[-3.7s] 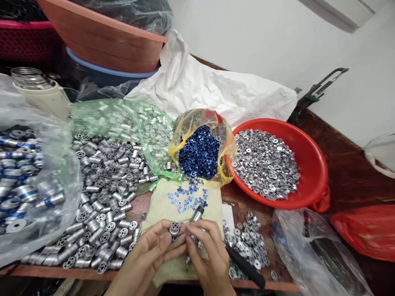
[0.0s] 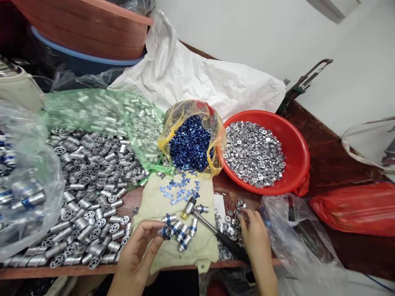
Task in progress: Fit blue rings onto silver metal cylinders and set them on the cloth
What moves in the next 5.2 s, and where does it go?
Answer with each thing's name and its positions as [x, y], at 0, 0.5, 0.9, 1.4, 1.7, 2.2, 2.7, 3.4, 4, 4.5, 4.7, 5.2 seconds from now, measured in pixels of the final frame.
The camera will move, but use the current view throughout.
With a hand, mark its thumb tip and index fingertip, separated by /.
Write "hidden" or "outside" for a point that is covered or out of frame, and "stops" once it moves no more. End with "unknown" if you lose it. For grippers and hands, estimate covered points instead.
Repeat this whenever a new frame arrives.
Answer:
silver metal cylinder: [164, 233] [162, 230] [174, 232] [168, 231] [168, 232] [175, 248] [174, 254] [172, 258] [165, 236] [168, 234] [166, 225] [166, 232]
blue ring: [165, 233] [163, 230] [174, 232] [168, 231] [169, 232] [175, 247] [170, 256] [168, 260] [165, 241] [168, 238] [166, 226] [163, 233]
silver end cap: hidden hidden [185, 221] [173, 231] [173, 231] hidden hidden hidden hidden hidden hidden hidden
silver end cap: hidden hidden hidden hidden hidden hidden hidden hidden hidden [211, 212] [178, 222] [173, 229]
left hand: [161, 234]/[161, 228] [162, 231]/[161, 224] [172, 232]/[173, 228] [165, 230]/[168, 225] [165, 231]/[170, 227] [166, 239]/[174, 232] [179, 255]/[177, 265] [178, 260]/[176, 265] [166, 232]/[171, 232] [167, 228]/[173, 227] [166, 225]/[170, 221] [166, 236]/[171, 228]
right hand: [244, 214]/[241, 211] [224, 203]/[220, 200] [192, 226]/[185, 214] [179, 236]/[173, 229] [179, 237]/[171, 229] [169, 263]/[172, 246] [180, 263]/[172, 248] [175, 269]/[168, 254] [225, 201]/[224, 201] [212, 212]/[207, 206] [182, 231]/[173, 227] [178, 232]/[173, 226]

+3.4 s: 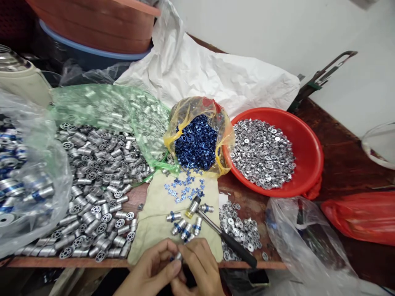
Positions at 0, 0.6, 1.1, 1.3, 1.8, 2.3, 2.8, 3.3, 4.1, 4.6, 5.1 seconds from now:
silver metal cylinder: [177, 257] [170, 235] [174, 233] [171, 224] [171, 230] [173, 232] [183, 240] hidden hidden hidden hidden
silver metal cylinder: hidden hidden hidden hidden hidden hidden hidden hidden [163, 220] [172, 234] [175, 228]
blue ring: [173, 259] [170, 240] [174, 237] [171, 225] [167, 232] [169, 232] [183, 242] hidden hidden hidden hidden
blue ring: hidden hidden hidden hidden hidden hidden hidden hidden [168, 225] [175, 235] [178, 228]
silver end cap: hidden hidden [216, 212] [183, 221] [178, 229] [179, 230] hidden hidden hidden hidden hidden
left hand: [183, 260]/[181, 264] [171, 232]/[176, 231] [173, 228]/[178, 226] [172, 224]/[175, 220] [171, 234]/[176, 226] [171, 235]/[175, 226] [174, 238]/[179, 225] [142, 180]/[141, 178] [159, 224]/[168, 199] [167, 236]/[173, 210] [171, 234]/[180, 226]
right hand: [179, 268]/[173, 253] [230, 201]/[230, 201] [217, 212]/[212, 205] [187, 230]/[178, 226] [183, 232]/[178, 225] [185, 232]/[179, 224] [189, 237]/[193, 217] [195, 180]/[192, 179] [172, 231]/[164, 222] [179, 239]/[173, 230] [227, 207]/[230, 209]

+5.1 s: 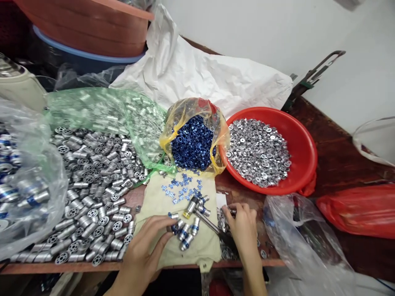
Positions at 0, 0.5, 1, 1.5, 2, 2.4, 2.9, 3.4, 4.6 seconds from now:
small hammer with black handle: [222, 236] [222, 236] [222, 236] [222, 236] [222, 236] [222, 236] [222, 236] [222, 236] [226, 222]
silver metal cylinder: [172, 229] [176, 230] [176, 232] [179, 241] [170, 236] [183, 263] [173, 225] [176, 229] [166, 212]
blue ring: [175, 229] [178, 230] [176, 232] [177, 242] [168, 240] [182, 268] [174, 230] [172, 231] [165, 214]
left hand: [168, 235]/[177, 226] [173, 232]/[180, 223] [171, 232]/[179, 224] [170, 240]/[182, 237] [171, 235]/[172, 231] [182, 256]/[187, 252] [174, 228]/[178, 221] [175, 235]/[180, 223] [167, 224]/[167, 207]
right hand: [224, 206]/[228, 208] [187, 227]/[179, 218] [190, 233]/[182, 227] [186, 243]/[178, 233] [213, 221]/[209, 211] [223, 207]/[220, 207] [187, 234]/[179, 223] [188, 230]/[184, 225] [222, 222]/[220, 217]

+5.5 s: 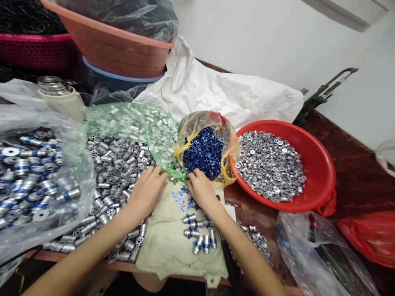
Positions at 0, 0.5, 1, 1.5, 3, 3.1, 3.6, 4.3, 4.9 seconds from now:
silver metal cylinder: hidden [175, 216] [187, 244] [180, 232] [185, 239] [185, 240] [185, 253] [183, 233] [184, 236]
blue ring: hidden [182, 217] [187, 244] [181, 232] [185, 238] [183, 240] [182, 238] [181, 237] [179, 237]
left hand: [165, 178]/[169, 176] [170, 216]/[175, 213] [182, 248]/[188, 243] [178, 237]/[180, 231] [179, 244]/[187, 233] [179, 244]/[187, 233] [185, 244]/[187, 248] [183, 233]/[185, 228] [183, 241]/[188, 233]
right hand: [186, 178]/[187, 175] [189, 220]/[184, 211] [226, 239]/[224, 227] [232, 216]/[227, 209] [194, 241]/[188, 230] [193, 245]/[187, 230] [193, 256]/[195, 235] [197, 238]/[191, 226] [192, 239]/[185, 229]

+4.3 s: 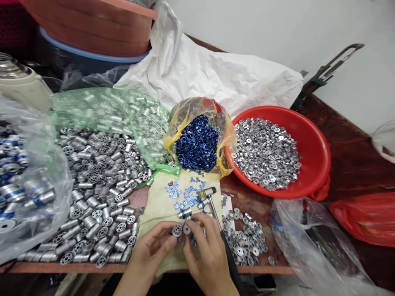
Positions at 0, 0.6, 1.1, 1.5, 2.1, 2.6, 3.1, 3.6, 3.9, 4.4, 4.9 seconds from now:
silver metal cylinder: [177, 232] [178, 236] [180, 249] hidden hidden hidden hidden hidden hidden hidden hidden
silver metal cylinder: hidden hidden hidden hidden [160, 214] [162, 217] [170, 222] [173, 239] [175, 240] [176, 234] [172, 230]
blue ring: [176, 236] [173, 237] [176, 250] hidden hidden hidden hidden hidden hidden hidden hidden
blue ring: hidden hidden hidden hidden hidden hidden [177, 211] [175, 239] [176, 240] [175, 235] [170, 231]
left hand: [177, 233]/[180, 226] [178, 241]/[183, 231] [180, 250]/[186, 246] [146, 184]/[148, 178] [159, 215]/[165, 209] [159, 223]/[163, 215] [167, 225]/[172, 220] [172, 249]/[178, 222] [168, 246]/[181, 233] [173, 236]/[175, 229] [168, 232]/[170, 227]
right hand: [193, 235]/[186, 223] [187, 240]/[179, 228] [180, 257]/[177, 232] [197, 177]/[194, 167] [187, 186]/[182, 186] [189, 186]/[184, 186] [186, 215]/[179, 208] [183, 246]/[173, 235] [217, 232]/[214, 219] [230, 224]/[225, 220] [189, 237]/[184, 226]

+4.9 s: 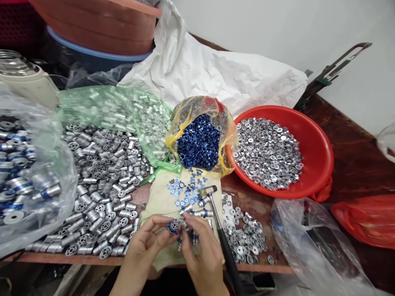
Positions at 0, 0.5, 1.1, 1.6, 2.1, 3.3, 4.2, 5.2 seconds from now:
silver metal cylinder: [173, 226] [178, 232] [184, 252] [178, 235] [181, 238] [179, 243] hidden hidden
silver metal cylinder: hidden hidden hidden hidden hidden hidden [148, 199] [175, 229]
blue ring: [171, 227] [175, 233] [182, 249] [176, 238] [176, 238] [174, 245] hidden hidden
blue ring: hidden hidden hidden hidden hidden hidden [191, 203] [173, 231]
left hand: [169, 227]/[171, 223] [171, 232]/[177, 229] [175, 247]/[183, 243] [178, 241]/[180, 236] [180, 240]/[183, 236] [178, 248]/[178, 245] [149, 201]/[152, 196] [172, 238]/[177, 228]
right hand: [190, 234]/[185, 222] [186, 232]/[182, 226] [187, 255]/[178, 248] [227, 218]/[227, 212] [192, 244]/[189, 236] [179, 253]/[180, 229] [194, 206]/[191, 198] [228, 216]/[227, 209]

